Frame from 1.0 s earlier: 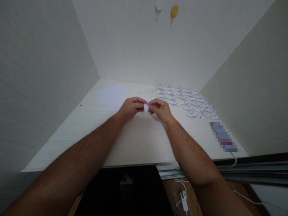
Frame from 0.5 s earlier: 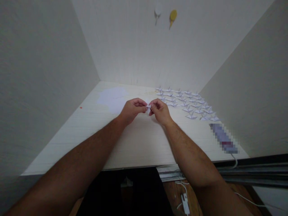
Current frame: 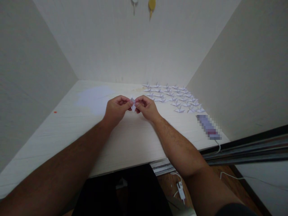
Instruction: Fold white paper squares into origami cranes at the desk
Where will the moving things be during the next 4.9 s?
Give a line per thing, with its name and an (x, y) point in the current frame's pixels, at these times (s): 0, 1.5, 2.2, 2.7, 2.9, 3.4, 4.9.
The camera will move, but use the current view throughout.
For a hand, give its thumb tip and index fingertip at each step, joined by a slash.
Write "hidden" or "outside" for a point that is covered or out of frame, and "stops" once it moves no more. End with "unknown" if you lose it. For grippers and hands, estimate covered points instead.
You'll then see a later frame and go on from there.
white origami paper crane: (133, 105) (133, 107) (132, 108) (131, 106) (133, 108) (133, 111) (133, 108)
right hand: (134, 103)/(136, 103) (136, 104)/(137, 106) (133, 104)/(136, 106) (132, 104)/(135, 105) (133, 104)/(135, 109) (133, 106)/(135, 110) (134, 106)/(136, 104)

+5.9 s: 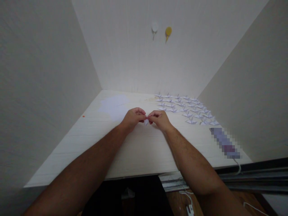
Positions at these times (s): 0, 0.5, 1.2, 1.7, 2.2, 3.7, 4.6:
white origami paper crane: (147, 121) (145, 116) (147, 115) (148, 113) (147, 112) stops
left hand: (148, 118)/(145, 115) (143, 114)/(142, 111) (148, 114)/(146, 114) (148, 114)/(145, 114) (148, 113)/(146, 113) stops
right hand: (148, 118)/(148, 119) (147, 119)/(145, 113) (148, 113)/(151, 113) (149, 112)/(152, 112) (147, 115)/(150, 114) (148, 112)/(149, 113) (149, 112)/(150, 112)

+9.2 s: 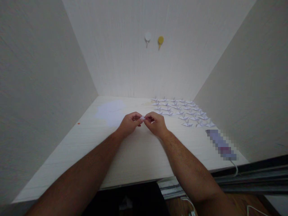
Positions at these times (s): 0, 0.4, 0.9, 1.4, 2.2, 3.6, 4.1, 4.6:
left hand: (146, 120)/(143, 120) (145, 120)/(142, 119) (144, 119)/(142, 119) (144, 118)/(142, 119) (144, 119)/(143, 120) (142, 119)/(140, 120) (144, 119)/(142, 120) (142, 115)/(143, 116)
right hand: (145, 119)/(145, 120) (146, 120)/(146, 120) (145, 119)/(145, 120) (145, 119)/(145, 120) (145, 119)/(146, 122) (141, 123)/(143, 126) (142, 122)/(144, 125) (144, 120)/(146, 122)

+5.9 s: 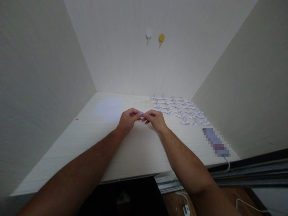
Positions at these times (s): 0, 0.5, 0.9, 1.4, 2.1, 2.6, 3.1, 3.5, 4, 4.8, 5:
left hand: (142, 114)/(140, 115) (140, 116)/(143, 111) (139, 116)/(140, 114) (142, 113)/(139, 115) (137, 112)/(139, 114) (141, 114)/(138, 118) stops

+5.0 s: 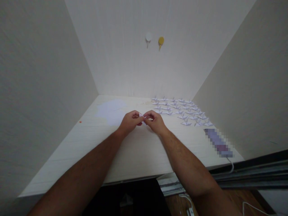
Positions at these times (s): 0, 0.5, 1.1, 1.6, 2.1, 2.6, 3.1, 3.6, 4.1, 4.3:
left hand: (144, 117)/(142, 118) (142, 115)/(138, 117) (145, 119)/(142, 120) (143, 117)/(141, 120) (141, 120)/(140, 123) (140, 121)/(139, 123) (140, 121)/(139, 123) (139, 116)/(138, 120) stops
right hand: (143, 119)/(145, 116) (143, 118)/(146, 121) (146, 118)/(148, 121) (144, 118)/(146, 121) (145, 122)/(145, 123) (145, 122)/(146, 123) (146, 122)/(146, 124) (147, 120)/(147, 123) (149, 118)/(150, 121) (151, 117)/(152, 120)

